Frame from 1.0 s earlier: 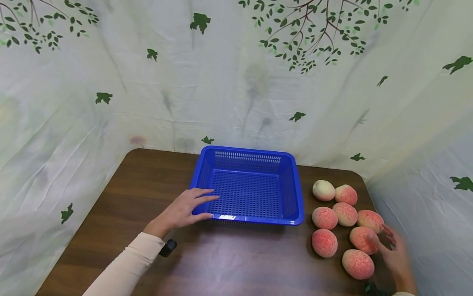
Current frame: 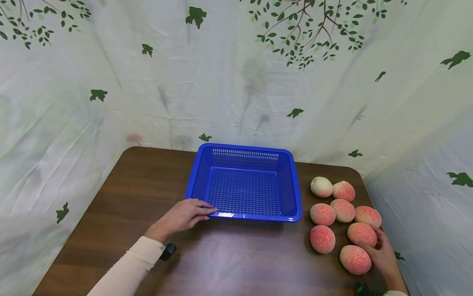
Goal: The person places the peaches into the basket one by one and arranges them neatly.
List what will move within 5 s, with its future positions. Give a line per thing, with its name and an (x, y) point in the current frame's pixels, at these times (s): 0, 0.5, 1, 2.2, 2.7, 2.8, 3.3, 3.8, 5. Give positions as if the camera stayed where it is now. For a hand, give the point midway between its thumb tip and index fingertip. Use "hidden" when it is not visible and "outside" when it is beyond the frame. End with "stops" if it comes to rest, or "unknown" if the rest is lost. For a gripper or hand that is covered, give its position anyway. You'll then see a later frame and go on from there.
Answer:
pink peach: (362, 235) (363, 235) (373, 235) (341, 189) (302, 168) (296, 165) (274, 161) (257, 160) (218, 165)
right hand: (359, 230) (362, 230) (371, 230) (338, 187) (297, 165) (291, 163) (268, 159) (252, 158) (213, 164)

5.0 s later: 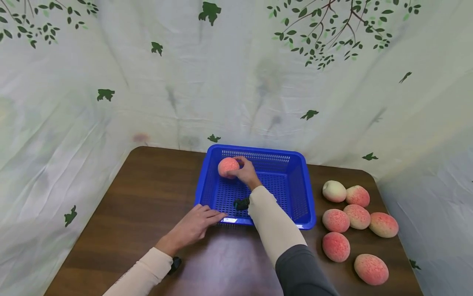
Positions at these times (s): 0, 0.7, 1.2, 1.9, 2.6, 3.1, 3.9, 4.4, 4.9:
right hand: (222, 165) (219, 168) (228, 161) (274, 159) (331, 174) (364, 200) (371, 246) (363, 257) (365, 257)

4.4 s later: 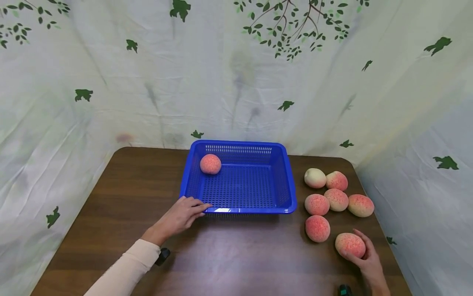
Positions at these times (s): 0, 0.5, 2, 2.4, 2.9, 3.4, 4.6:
pink peach: (350, 246) (351, 244) (341, 203) (328, 188) (307, 172) (281, 159) (236, 162)
right hand: (341, 237) (343, 237) (337, 197) (323, 182) (302, 163) (278, 152) (231, 159)

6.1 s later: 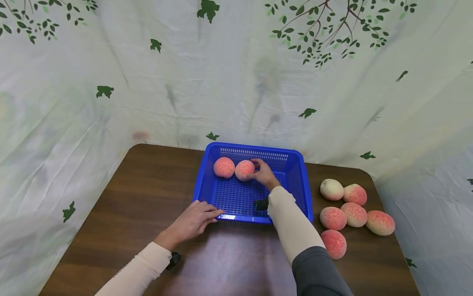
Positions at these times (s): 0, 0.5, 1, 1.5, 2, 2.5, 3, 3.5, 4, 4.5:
pink and cream peach: (381, 223) (381, 223) (381, 223) (381, 223) (381, 223) (381, 223) (381, 223) (384, 221) (388, 222) (393, 213)
right hand: (241, 169) (258, 160) (286, 157) (325, 162) (361, 175) (384, 192) (383, 211) (377, 215) (383, 216) (389, 209)

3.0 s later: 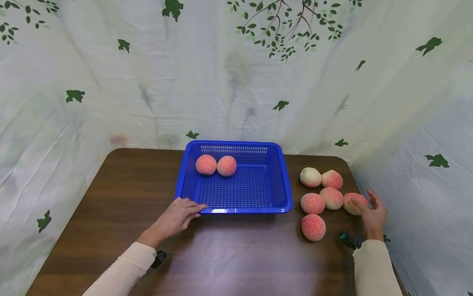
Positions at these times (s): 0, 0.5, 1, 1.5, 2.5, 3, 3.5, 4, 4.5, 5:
pink and cream peach: (355, 203) (355, 203) (359, 203) (361, 194) (328, 168) (301, 160) (276, 158) (259, 158) (250, 164) (246, 166)
right hand: (355, 193) (351, 198) (356, 199) (360, 191) (325, 164) (296, 156) (271, 153) (254, 154) (245, 160) (241, 163)

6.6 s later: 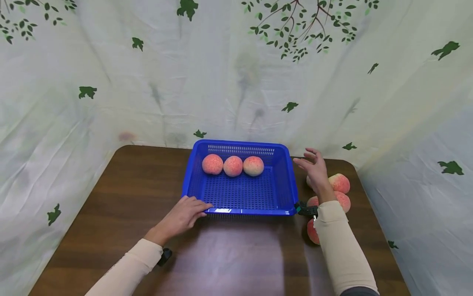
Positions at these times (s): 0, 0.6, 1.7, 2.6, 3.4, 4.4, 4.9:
pink and cream peach: (342, 201) (342, 201) (339, 202) (347, 199) (334, 177) (285, 160) (254, 162)
right hand: (294, 153) (329, 169) (334, 197) (344, 195) (331, 173) (282, 157) (250, 159)

